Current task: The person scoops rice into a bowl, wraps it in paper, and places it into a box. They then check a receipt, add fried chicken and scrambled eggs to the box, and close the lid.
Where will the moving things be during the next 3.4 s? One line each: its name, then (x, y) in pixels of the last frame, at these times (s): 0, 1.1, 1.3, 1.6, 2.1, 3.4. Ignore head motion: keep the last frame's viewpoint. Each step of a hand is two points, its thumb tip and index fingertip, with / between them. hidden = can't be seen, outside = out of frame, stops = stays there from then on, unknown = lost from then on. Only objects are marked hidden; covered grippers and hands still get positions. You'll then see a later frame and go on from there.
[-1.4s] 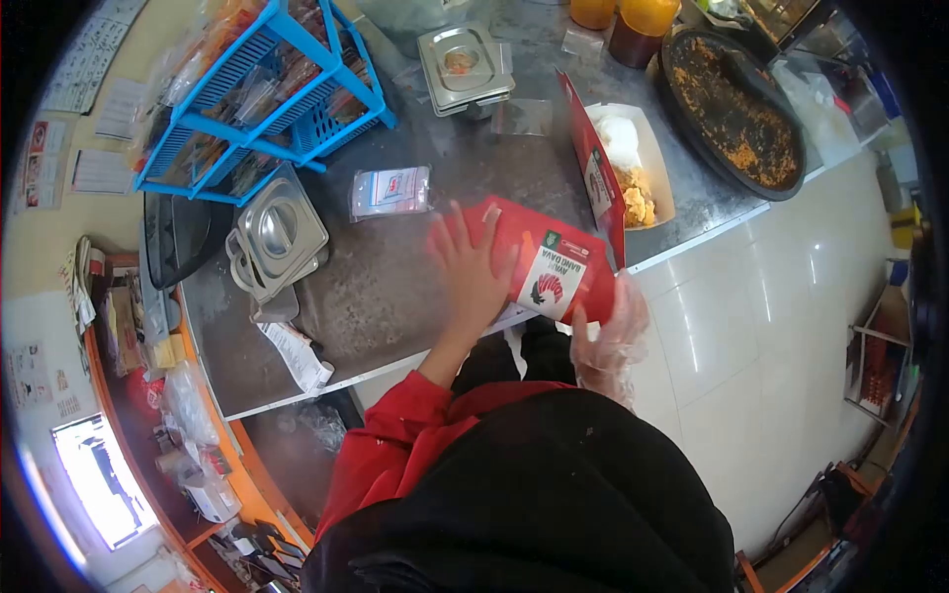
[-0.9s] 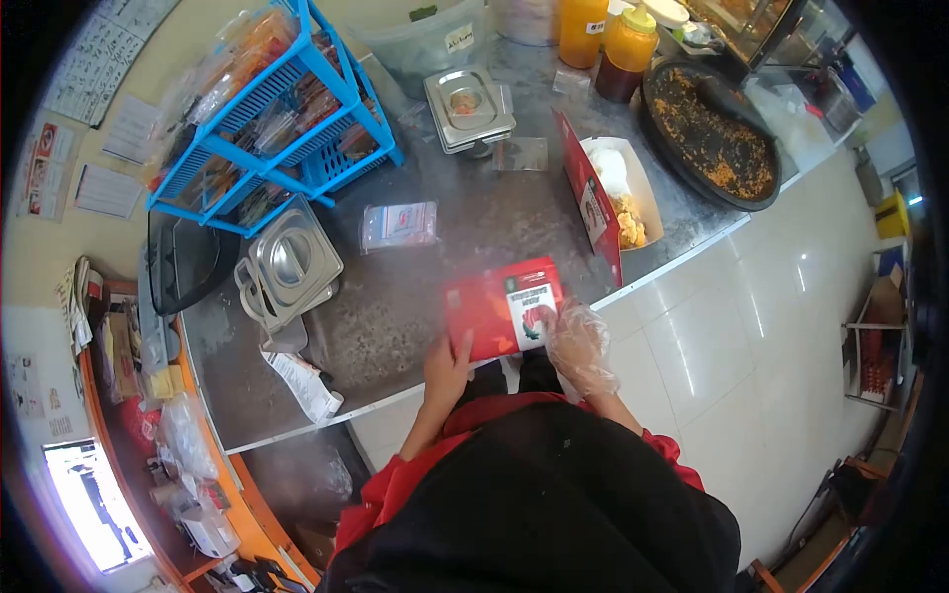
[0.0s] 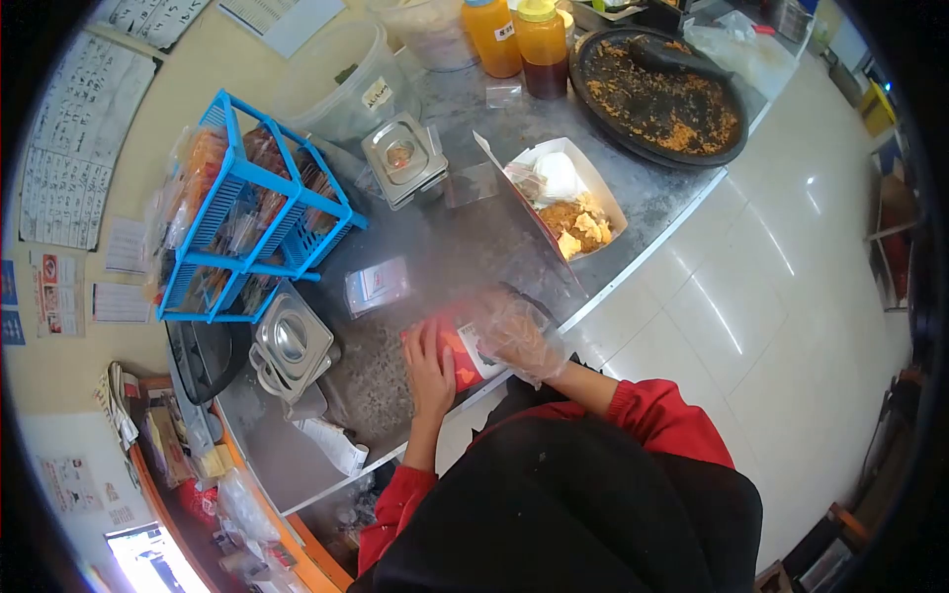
red takeaway meal box: (463, 348) (463, 362) (405, 387) (356, 389) stops
red takeaway meal box: (555, 202) (555, 202) (555, 202) (555, 202) (584, 233) (578, 238)
left hand: (445, 350)/(427, 322) (474, 392)/(421, 342) (425, 415)/(367, 368) (398, 388)/(335, 363) (578, 240)/(539, 199) (557, 234)/(541, 204)
right hand: (481, 330)/(472, 302) (440, 326)/(437, 320) (401, 350)/(392, 341) (539, 291)/(568, 262) (654, 272)/(657, 255) (595, 211)/(593, 192)

